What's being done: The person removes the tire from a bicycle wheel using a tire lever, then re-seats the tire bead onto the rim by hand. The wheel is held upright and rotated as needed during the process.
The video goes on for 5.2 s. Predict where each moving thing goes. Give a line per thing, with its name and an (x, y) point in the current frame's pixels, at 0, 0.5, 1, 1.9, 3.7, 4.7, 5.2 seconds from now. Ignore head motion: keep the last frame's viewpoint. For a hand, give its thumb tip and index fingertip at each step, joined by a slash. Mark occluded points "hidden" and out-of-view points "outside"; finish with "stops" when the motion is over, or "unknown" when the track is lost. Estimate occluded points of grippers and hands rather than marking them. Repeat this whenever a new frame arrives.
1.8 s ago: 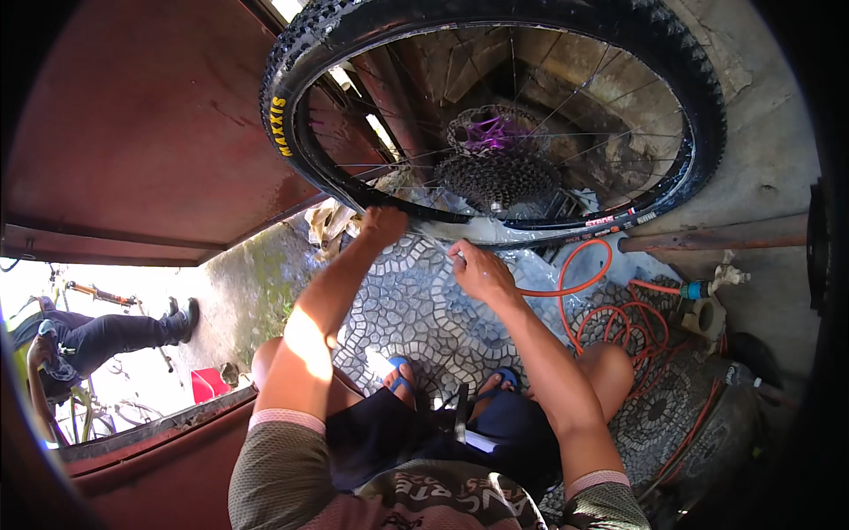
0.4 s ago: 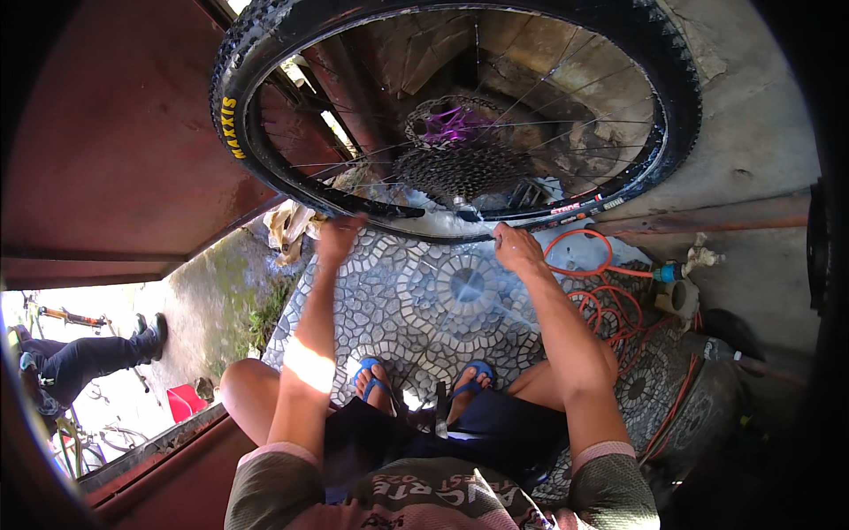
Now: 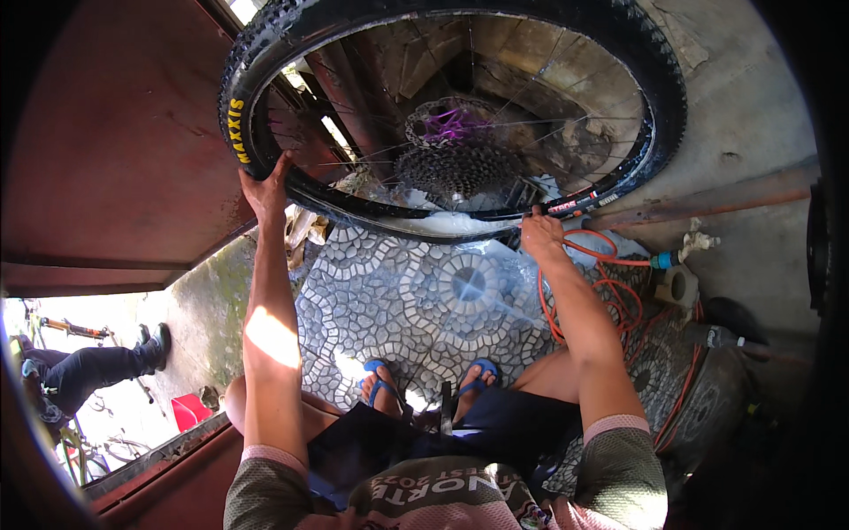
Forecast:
bicycle wheel with black Maxxis tire and purple hub: (454, 130) (463, 145) (492, 150) (494, 139) (480, 134) (465, 140) (458, 138)
orange water hose: (604, 268) (602, 270) (609, 272) (572, 289) (589, 275) (599, 270) (594, 267)
left hand: (286, 154)/(261, 155) (269, 77)/(221, 89) (368, 21)/outside (368, 169)/(349, 170) (394, 224)/(386, 215) (427, 227)/(401, 217) (437, 230)/(429, 228)
right hand: (528, 231)/(528, 227) (517, 241)/(519, 239) (517, 247)/(528, 249) (447, 229)/(446, 223) (483, 239)/(486, 233) (525, 236)/(520, 228) (523, 238)/(517, 231)

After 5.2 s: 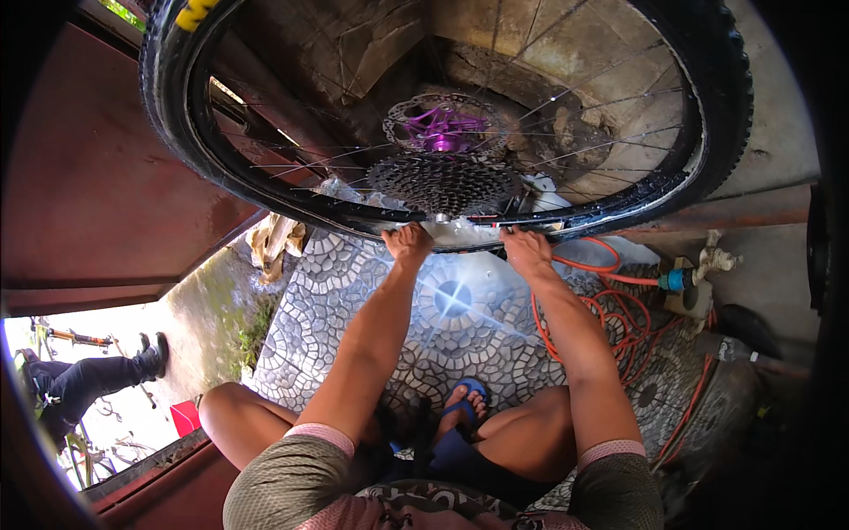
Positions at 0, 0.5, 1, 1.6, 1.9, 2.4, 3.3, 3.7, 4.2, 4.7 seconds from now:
bicycle wheel with black Maxxis tire and purple hub: (443, 136) (471, 138) (471, 131) (476, 133) (465, 133) (466, 129) (461, 132) (444, 128) (479, 132) (486, 131)
orange water hose: (597, 278) (600, 280) (602, 279) (604, 277) (583, 263) (569, 265) (577, 259) (565, 253) (575, 257) (586, 259)
left hand: (423, 238)/(416, 235) (465, 245)/(454, 240) (451, 235)/(444, 228) (446, 259)/(444, 243) (319, 277)/(302, 263) (387, 239)/(370, 222) (363, 211)/(357, 207) (354, 201)/(353, 207) (379, 206)/(375, 208) (409, 232)/(401, 230)
right hand: (517, 246)/(510, 238) (518, 247)/(512, 241) (516, 245)/(510, 238) (519, 250)/(514, 240) (460, 249)/(465, 241) (420, 240)/(419, 221) (441, 253)/(437, 248) (438, 252)/(434, 248) (447, 254)/(444, 249) (452, 256)/(449, 252)

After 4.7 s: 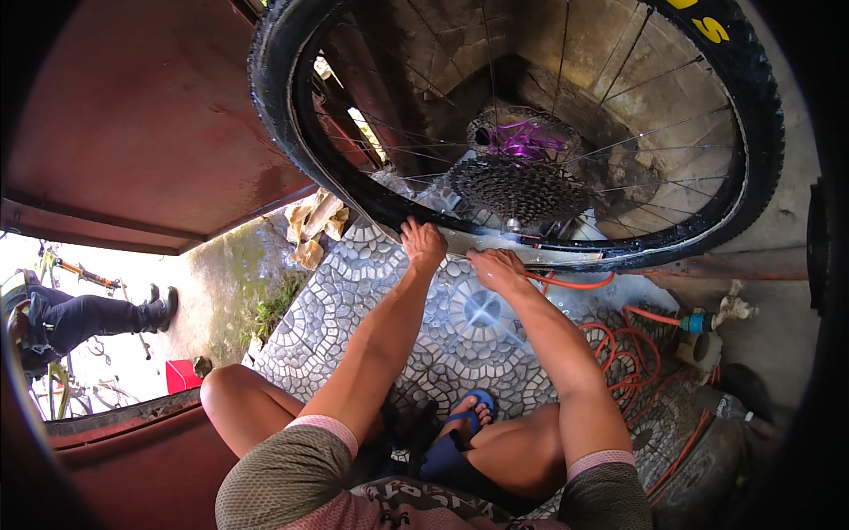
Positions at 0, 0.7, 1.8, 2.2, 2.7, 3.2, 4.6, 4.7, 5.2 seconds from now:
bicycle wheel with black Maxxis tire and purple hub: (523, 146) (486, 138) (480, 132) (475, 133) (477, 132) (491, 146) (501, 153) (490, 145) (495, 150)
orange water hose: (602, 285) (593, 282) (573, 281) (568, 280) (566, 288) (574, 298) (607, 293) (601, 289) (603, 324)
left hand: (431, 234)/(423, 230) (431, 235)/(415, 225) (410, 260)/(414, 255) (386, 261)/(386, 253) (373, 248)/(367, 236) (396, 247)/(384, 211) (411, 221)/(378, 206) (444, 238)/(405, 213) (413, 212)/(374, 202)
right hand: (473, 263)/(470, 259) (468, 262)/(462, 259) (430, 245)/(431, 240) (415, 249)/(410, 244) (412, 250)/(409, 240) (424, 263)/(419, 251) (485, 243)/(490, 237) (493, 247)/(498, 242) (477, 272)/(481, 252)

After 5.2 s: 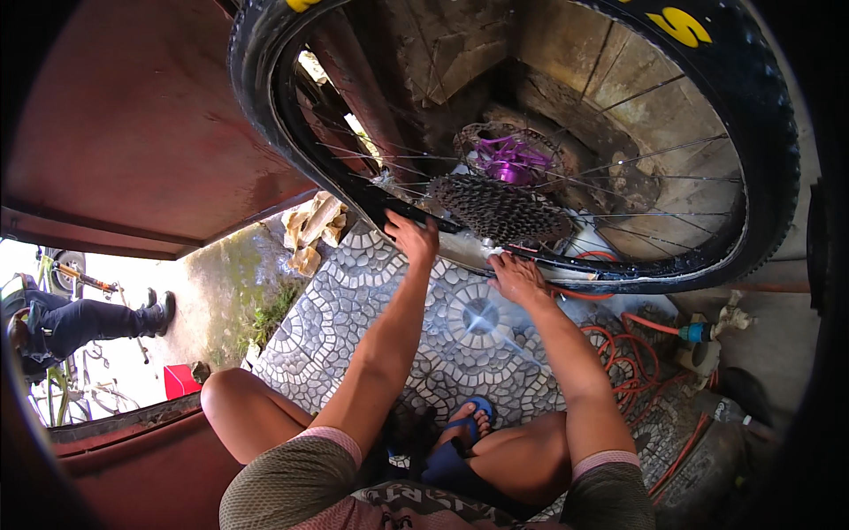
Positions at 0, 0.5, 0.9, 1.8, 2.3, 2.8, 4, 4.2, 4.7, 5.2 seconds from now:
bicycle wheel with black Maxxis tire and purple hub: (509, 162) (520, 175) (521, 177) (516, 169) (513, 167) (515, 172) (529, 160) (531, 157) (546, 174) (507, 170)
orange water hose: (610, 338) (615, 343) (617, 340) (618, 339) (616, 339) (612, 339) (551, 358) (548, 356) (563, 344) (570, 343)
left hand: (427, 221)/(389, 210) (441, 213)/(438, 223) (417, 209)/(389, 205) (409, 203)/(384, 198) (396, 196)/(395, 198) (311, 149)/(315, 146) (319, 181)/(315, 157) (316, 181)/(305, 154) (329, 192)/(308, 162) (284, 169)/(260, 156)
right hand: (488, 282)/(493, 262) (496, 280)/(498, 265) (490, 280)/(491, 265) (497, 278)/(499, 264) (495, 277)/(497, 263) (494, 277)/(497, 264) (341, 203)/(338, 182) (345, 210)/(342, 190) (414, 248)/(421, 238) (461, 271)/(473, 274)

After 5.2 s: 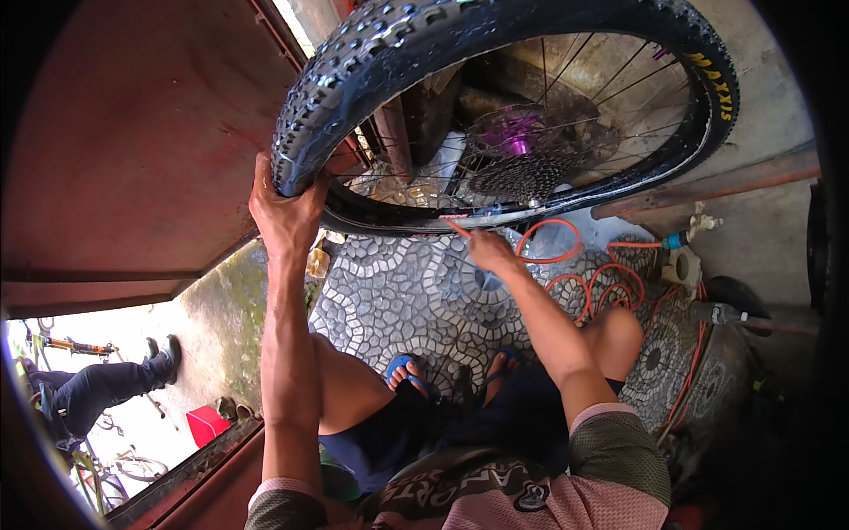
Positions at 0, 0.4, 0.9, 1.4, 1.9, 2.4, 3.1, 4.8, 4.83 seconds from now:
bicycle wheel with black Maxxis tire and purple hub: (515, 136) (510, 136) (519, 133) (512, 132) (510, 128) (507, 129) (515, 130) (492, 134) (493, 135)
orange water hose: (570, 276) (541, 268) (544, 272) (535, 271) (535, 268) (529, 273) (533, 276) (541, 283) (540, 285)
left hand: (321, 164)/(290, 156) (322, 166)/(293, 160) (322, 163)/(299, 150) (322, 159)/(299, 146) (323, 150)/(299, 148) (322, 153)/(298, 142) (326, 148)/(301, 148) (342, 224)/(332, 206) (343, 223)/(334, 206)
right hand: (462, 237)/(471, 238) (409, 231)/(414, 234) (392, 217)/(399, 227) (367, 217)/(370, 218) (388, 212)/(393, 223) (368, 207)/(375, 215) (368, 208)/(373, 212) (419, 230)/(424, 234) (403, 230)/(409, 234)

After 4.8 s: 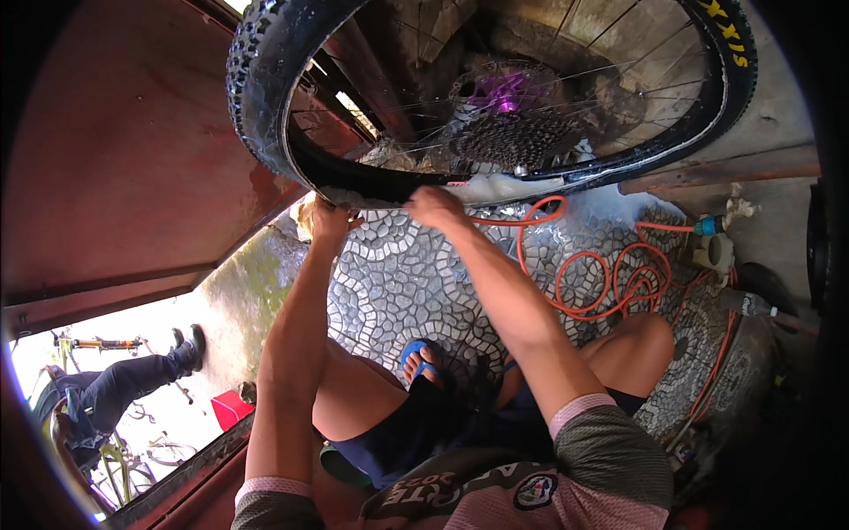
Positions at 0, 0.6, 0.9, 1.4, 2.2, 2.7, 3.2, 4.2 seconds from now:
bicycle wheel with black Maxxis tire and purple hub: (505, 99) (492, 86) (508, 85) (513, 86) (514, 88) (499, 89) (486, 93) (484, 98)
orange water hose: (562, 264) (548, 251) (610, 249) (582, 247) (613, 258) (598, 254) (612, 243) (631, 236)
left hand: (350, 203)/(339, 185) (342, 199)/(339, 184) (348, 193)/(342, 179) (353, 196)/(346, 178) (360, 199)/(349, 188) (455, 190)/(446, 185) (453, 195)/(438, 191) (448, 197)/(442, 198)
right hand: (414, 206)/(421, 210) (369, 201)/(382, 210) (516, 199)/(517, 197) (446, 194)/(450, 197) (503, 199)/(506, 197) (590, 177)/(590, 180) (511, 206)/(513, 210) (558, 194)/(560, 196)

